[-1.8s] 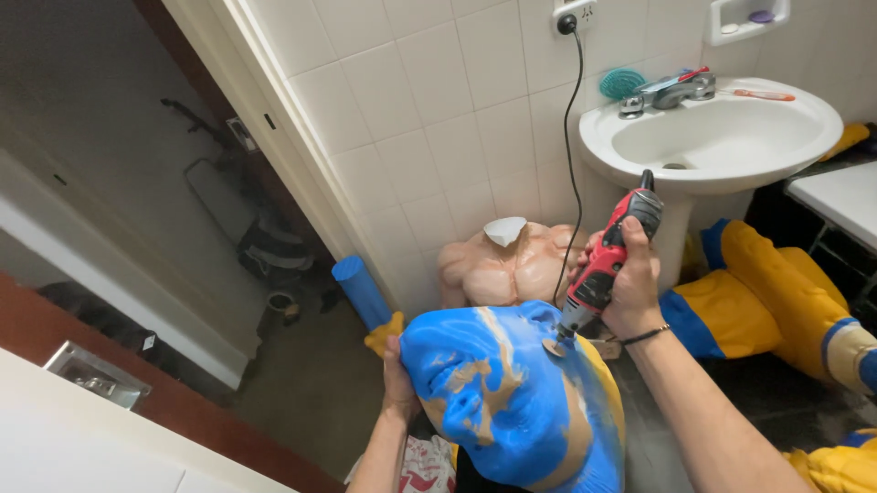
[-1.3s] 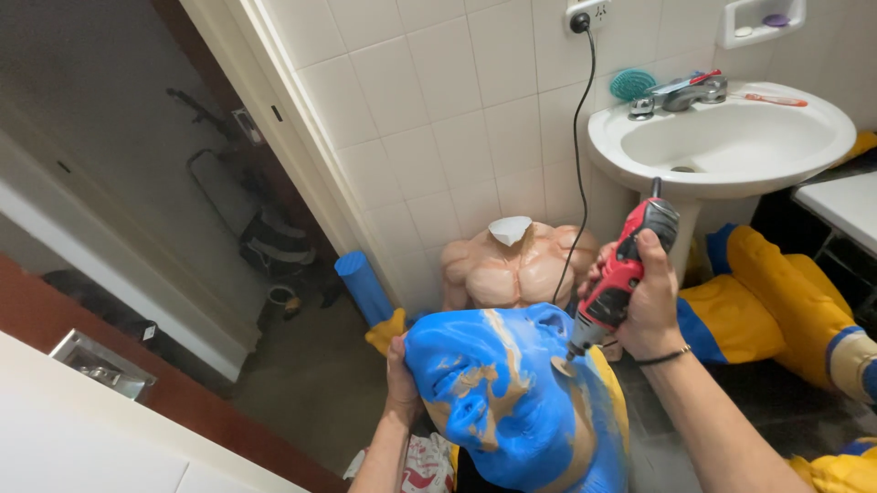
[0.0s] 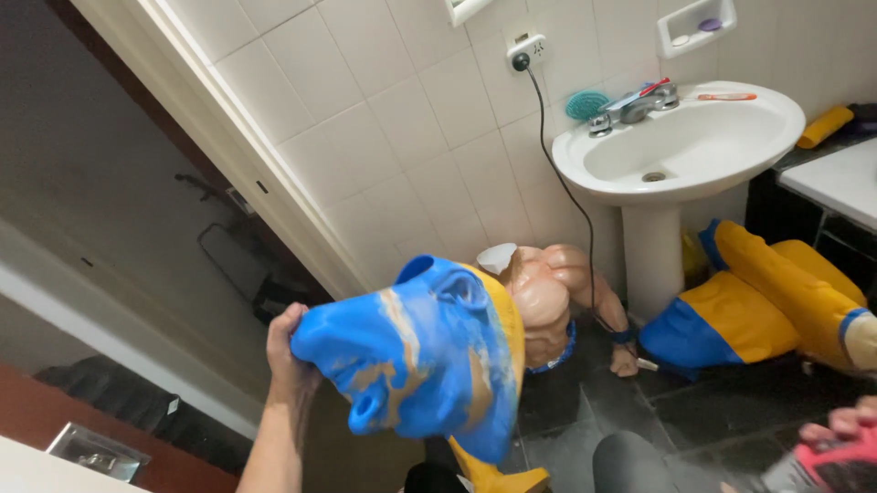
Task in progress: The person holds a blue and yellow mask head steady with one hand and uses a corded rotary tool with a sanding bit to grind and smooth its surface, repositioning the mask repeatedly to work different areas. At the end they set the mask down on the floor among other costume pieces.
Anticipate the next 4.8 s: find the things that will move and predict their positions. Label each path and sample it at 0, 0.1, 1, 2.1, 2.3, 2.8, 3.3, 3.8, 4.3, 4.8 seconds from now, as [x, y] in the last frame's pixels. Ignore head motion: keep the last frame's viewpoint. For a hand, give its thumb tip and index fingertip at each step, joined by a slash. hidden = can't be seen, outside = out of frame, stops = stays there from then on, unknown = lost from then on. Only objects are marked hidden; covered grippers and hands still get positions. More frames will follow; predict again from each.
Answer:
blue and yellow mask head: [425, 353] [438, 374] [496, 449] stops
red corded rotary tool: hidden hidden [616, 321] [616, 325] [601, 326] [617, 341] [632, 348] [648, 356] [646, 356] [629, 335]
left hand: [292, 309]/[302, 327] [306, 324]/[318, 338] [363, 411]/[380, 420] [361, 408]/[387, 415] [361, 409]/[386, 418] stops

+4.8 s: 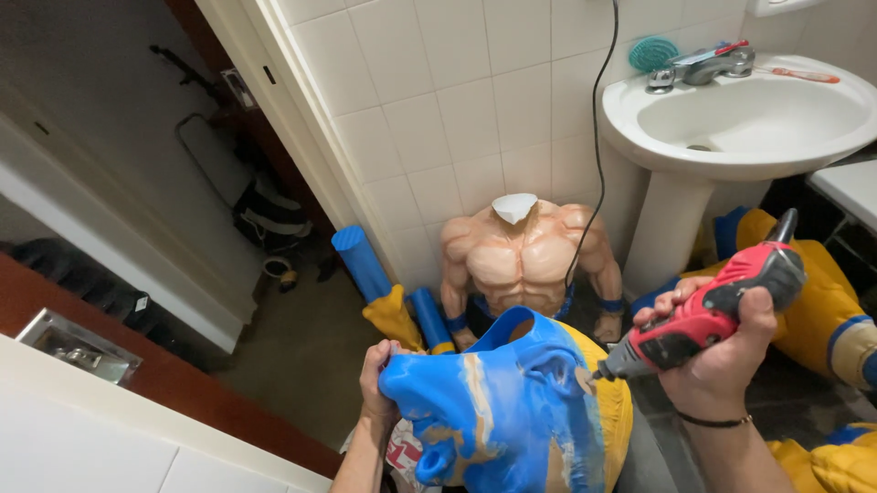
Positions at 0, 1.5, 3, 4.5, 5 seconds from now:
blue and yellow mask head: [511, 404] [516, 405] [534, 405] [546, 413] [545, 402]
red corded rotary tool: [706, 315] [704, 325] [694, 331] [662, 347] [645, 293]
left hand: [382, 342]/[396, 358] [384, 341]/[400, 359] [495, 360]/[498, 321] [525, 367]/[537, 326] [527, 367]/[541, 327]
right hand: [765, 296]/[697, 302] [772, 293]/[704, 301] [766, 307]/[706, 308] [717, 323]/[666, 326] [695, 248]/[650, 268]

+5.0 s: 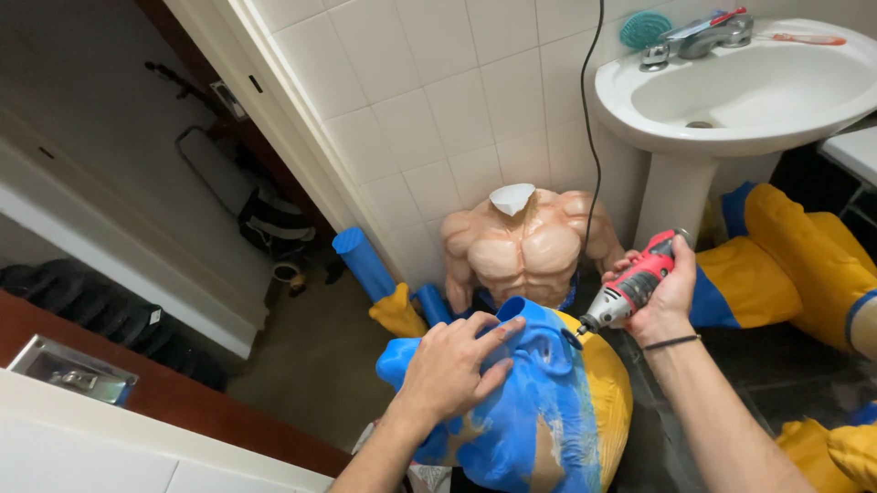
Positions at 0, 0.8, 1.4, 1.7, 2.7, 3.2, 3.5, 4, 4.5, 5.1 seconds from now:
blue and yellow mask head: [528, 400] [525, 401] [523, 406] [523, 405] [529, 338] [529, 412] [525, 385] [531, 401] [533, 345] [529, 350]
red corded rotary tool: [634, 283] [636, 293] [664, 351] [666, 349] [821, 386] [797, 383] [762, 374] [786, 381] [753, 358] [710, 344]
left hand: [509, 366]/[522, 324] [509, 366]/[521, 324] [508, 366]/[520, 322] [507, 367]/[519, 324] [473, 394]/[469, 386] [449, 460]/[460, 453] [553, 428]/[552, 402] [556, 422]/[558, 382] [568, 430]/[563, 392] [562, 427]/[554, 386]
right hand: [682, 235]/[638, 257] [679, 247]/[638, 266] [724, 322]/[669, 327] [732, 326]/[674, 327] outside/[844, 362] outside/[816, 354] [854, 345]/[779, 337] outside/[804, 347] [834, 337]/[740, 337] [784, 316]/[716, 322]

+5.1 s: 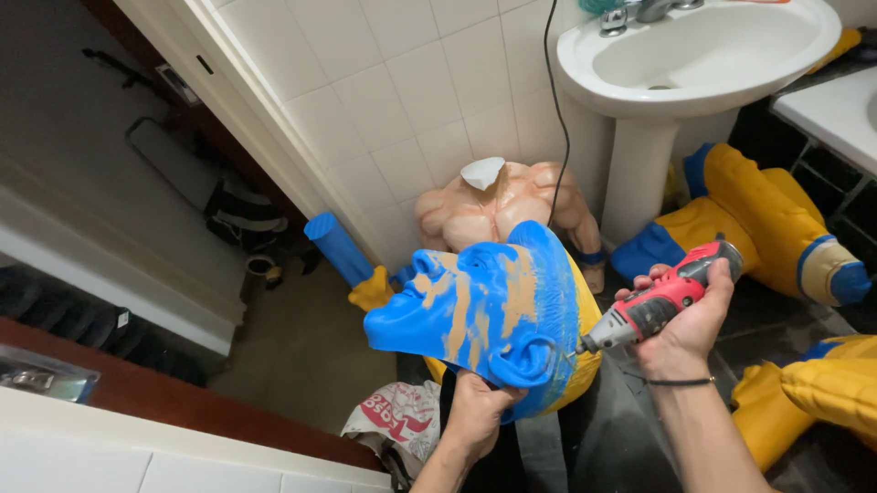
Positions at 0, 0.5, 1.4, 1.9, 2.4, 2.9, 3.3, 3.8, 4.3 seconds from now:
red corded rotary tool: [663, 297] [644, 304] [662, 302] [682, 300] [684, 317] [644, 262] [545, 249] [514, 251] [504, 250]
left hand: [527, 388]/[519, 350] [530, 389]/[522, 350] [531, 378]/[527, 360] [535, 369]/[529, 352] [535, 364]/[531, 340] [533, 368]/[530, 336] [536, 367]/[528, 330] [535, 365]/[530, 343] [537, 366]/[534, 340]
right hand: [729, 265]/[668, 276] [705, 267]/[653, 279] [731, 274]/[672, 279] [755, 278]/[687, 278] [759, 301]/[690, 294] [670, 234]/[628, 248] [526, 225]/[534, 209] [489, 234]/[493, 211] [472, 245]/[484, 218]

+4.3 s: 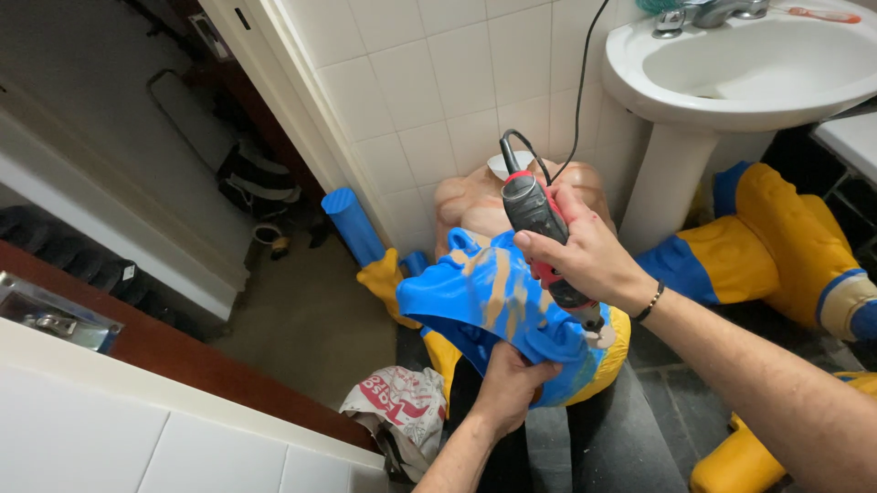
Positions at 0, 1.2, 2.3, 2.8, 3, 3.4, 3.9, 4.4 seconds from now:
blue and yellow mask head: [510, 312] [519, 307] [530, 307] [530, 305] [530, 308] [532, 310] [541, 309] [545, 312]
red corded rotary tool: [548, 246] [635, 232] [679, 337] [655, 324] [653, 319] [660, 330] [667, 357] [698, 354]
left hand: [561, 367]/[561, 341] [559, 364]/[559, 334] [559, 362]/[560, 338] [560, 366]/[559, 344] [560, 368]/[559, 346] [566, 366]/[564, 341] [572, 361]/[572, 338] [592, 365]/[577, 324]
right hand: [518, 238]/[530, 213] [637, 200]/[637, 195] [751, 323]/[697, 320] [721, 306]/[674, 305] [713, 296]/[669, 298] [721, 306]/[679, 308] [731, 337]/[689, 338] [779, 333]/[718, 326]

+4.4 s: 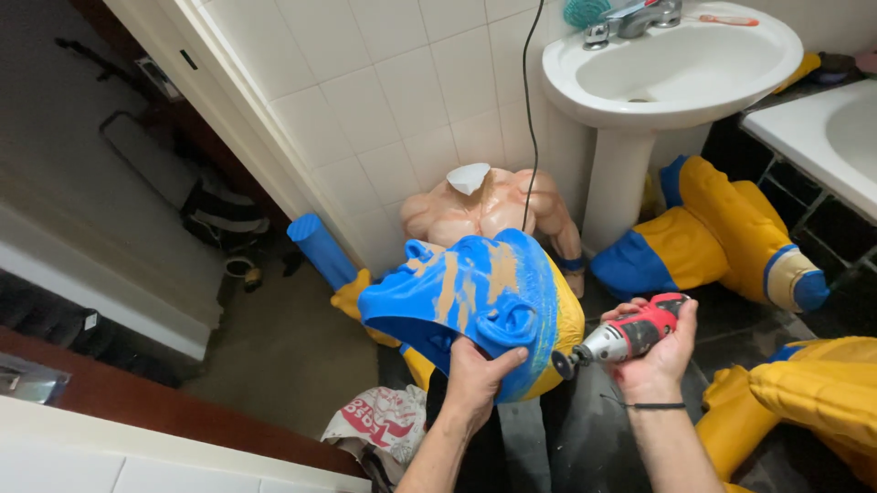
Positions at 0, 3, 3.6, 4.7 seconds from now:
blue and yellow mask head: [480, 308] [378, 319] [408, 326] [420, 331]
red corded rotary tool: [632, 331] [655, 358] [597, 263] [549, 229]
left hand: [527, 354]/[511, 316] [375, 331]/[353, 301] [427, 331]/[405, 299] [451, 305]/[434, 285]
right hand: [699, 303]/[646, 303] [683, 335]/[676, 335] [651, 232]/[597, 254] [563, 189]/[558, 198]

